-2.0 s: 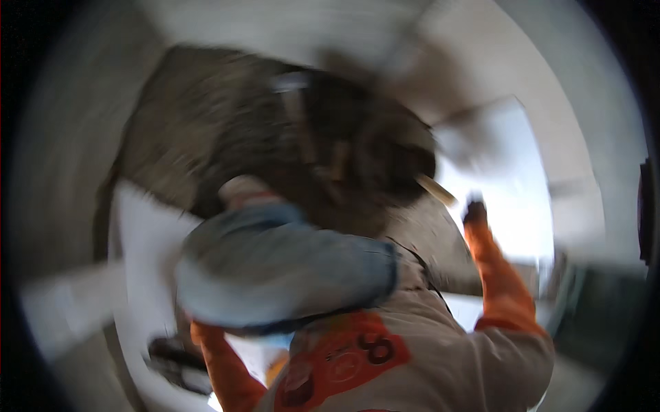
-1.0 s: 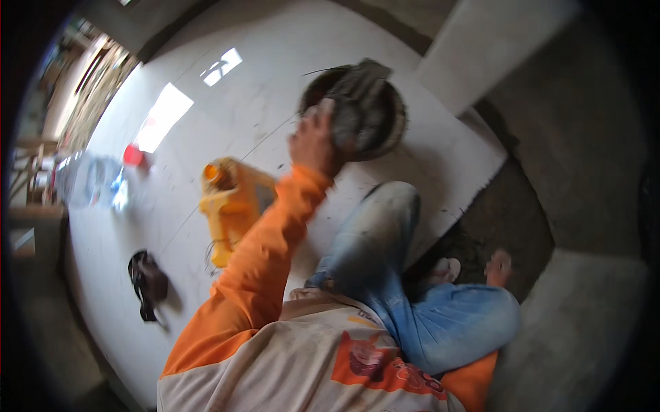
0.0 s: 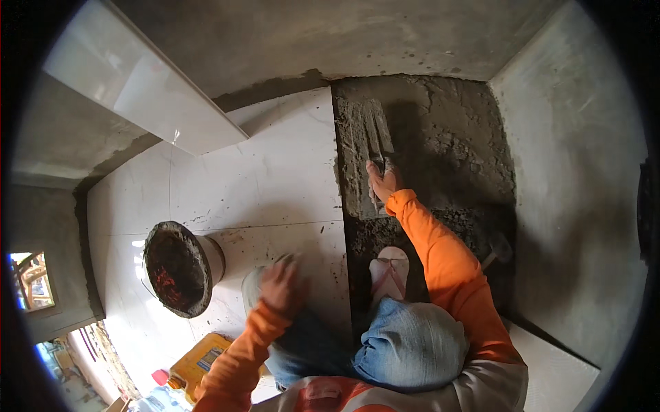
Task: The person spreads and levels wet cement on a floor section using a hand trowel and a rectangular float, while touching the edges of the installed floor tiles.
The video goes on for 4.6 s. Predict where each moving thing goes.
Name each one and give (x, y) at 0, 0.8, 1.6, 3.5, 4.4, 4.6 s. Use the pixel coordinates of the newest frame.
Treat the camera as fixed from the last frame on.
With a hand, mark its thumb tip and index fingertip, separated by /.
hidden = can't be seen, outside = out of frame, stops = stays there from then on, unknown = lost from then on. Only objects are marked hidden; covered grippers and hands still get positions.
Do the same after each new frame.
rectangular cement float: (371, 157) (360, 128) (362, 133) (406, 166) (365, 147) (378, 127)
left hand: (309, 278)/(302, 255) (275, 272)/(269, 259) stops
right hand: (370, 166)/(379, 165) (345, 122)/(357, 136) (347, 128)/(361, 139) (398, 196)/(406, 197) (358, 158)/(370, 158) (373, 134)/(387, 137)

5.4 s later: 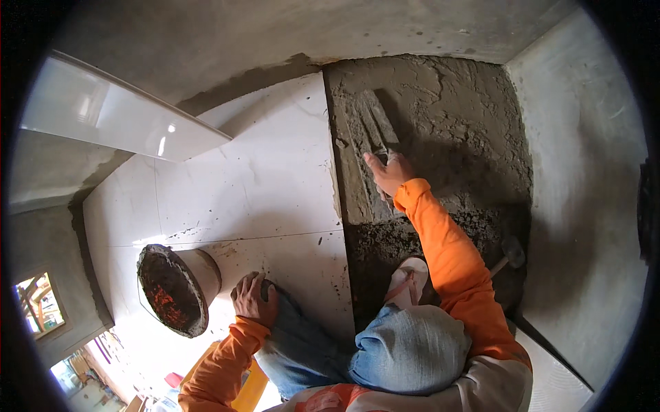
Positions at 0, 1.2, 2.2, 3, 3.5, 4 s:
rectangular cement float: (377, 147) (443, 147) (403, 107) (387, 137) (388, 124) (363, 156)
left hand: (271, 289)/(262, 276) (342, 104)/(326, 97) (275, 283)/(270, 270) (276, 274)/(274, 268) stops
right hand: (369, 153)/(387, 156) (441, 169)/(448, 172) (387, 116)/(405, 115) (379, 149)/(393, 147) (378, 142)/(399, 138) (350, 181)/(371, 174)

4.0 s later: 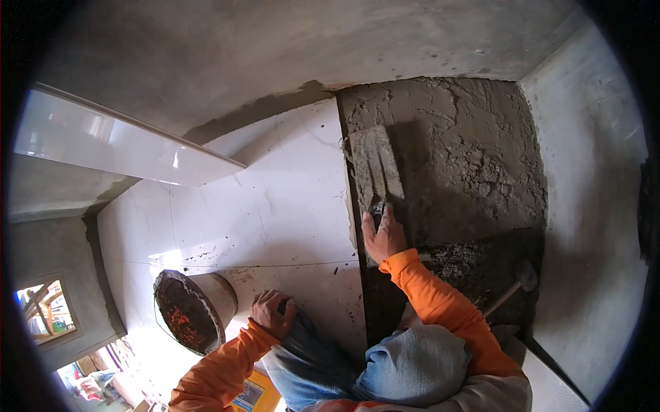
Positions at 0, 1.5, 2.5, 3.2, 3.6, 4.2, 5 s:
rectangular cement float: (377, 187) (384, 167) (405, 134) (484, 131) (482, 134) (512, 177) (509, 161)
right hand: (365, 214)/(386, 204) (368, 174)/(371, 185) (397, 149)/(402, 161) (471, 141)/(475, 152) (476, 141)/(482, 150) (508, 182)/(505, 190) (506, 177)/(515, 174)

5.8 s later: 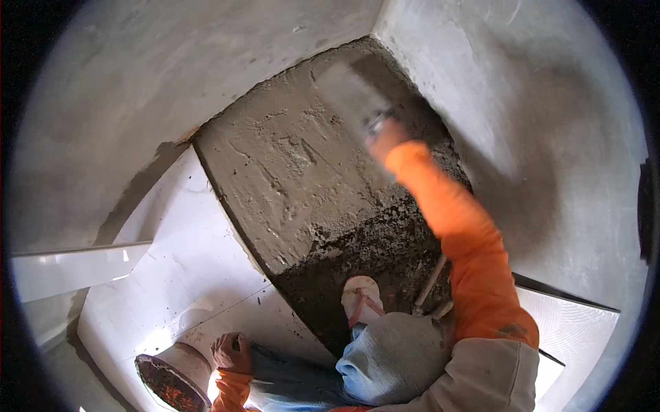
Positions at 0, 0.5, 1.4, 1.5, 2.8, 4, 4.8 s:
rectangular cement float: (364, 111) (384, 80) (356, 86) (363, 87) (379, 91) (421, 153) (433, 139)
right hand: (370, 138)/(375, 132) (392, 101)/(400, 94) (350, 88)/(364, 96) (349, 89)/(366, 92) (382, 85)/(399, 92) (408, 160)/(429, 159) (423, 152)/(443, 149)

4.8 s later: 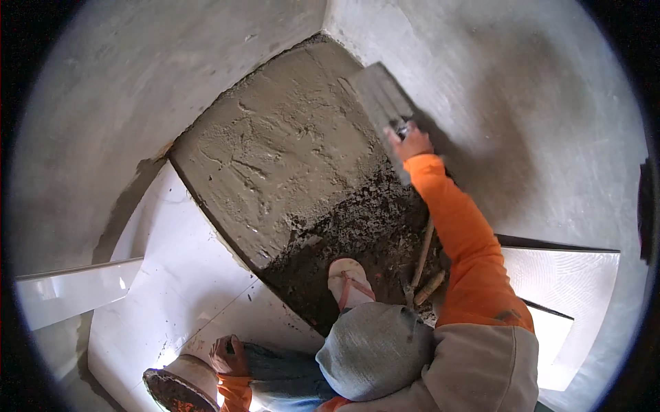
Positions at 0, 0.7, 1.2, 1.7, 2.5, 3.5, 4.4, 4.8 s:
rectangular cement float: (392, 117) (360, 109) (363, 122) (357, 128) (382, 129) (355, 156) (351, 187) (337, 180)
right hand: (383, 131)/(404, 126) (361, 127)/(379, 119) (368, 133)/(384, 126) (364, 144)/(380, 132) (380, 141)/(403, 133) (352, 179)/(374, 165) (353, 198)/(377, 184) (341, 189)/(362, 174)

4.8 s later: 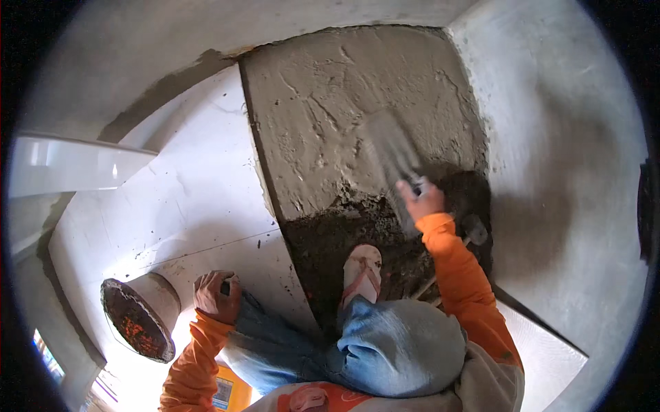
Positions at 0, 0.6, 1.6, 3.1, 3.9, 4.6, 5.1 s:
rectangular cement float: (400, 170) (375, 118) (341, 178) (337, 116) (342, 189) (334, 94) (354, 183)
left hand: (234, 281)/(230, 278) (233, 280)/(228, 277) (234, 278)/(229, 275) (234, 278)/(228, 273) (232, 278)/(226, 275) (260, 174)/(232, 154) (320, 301)/(309, 260)
right hand: (402, 181)/(422, 176) (372, 129)/(394, 127) (355, 185)/(368, 161) (357, 127)/(368, 111) (359, 197)/(369, 182) (348, 102)/(363, 90) (371, 189)/(380, 173)

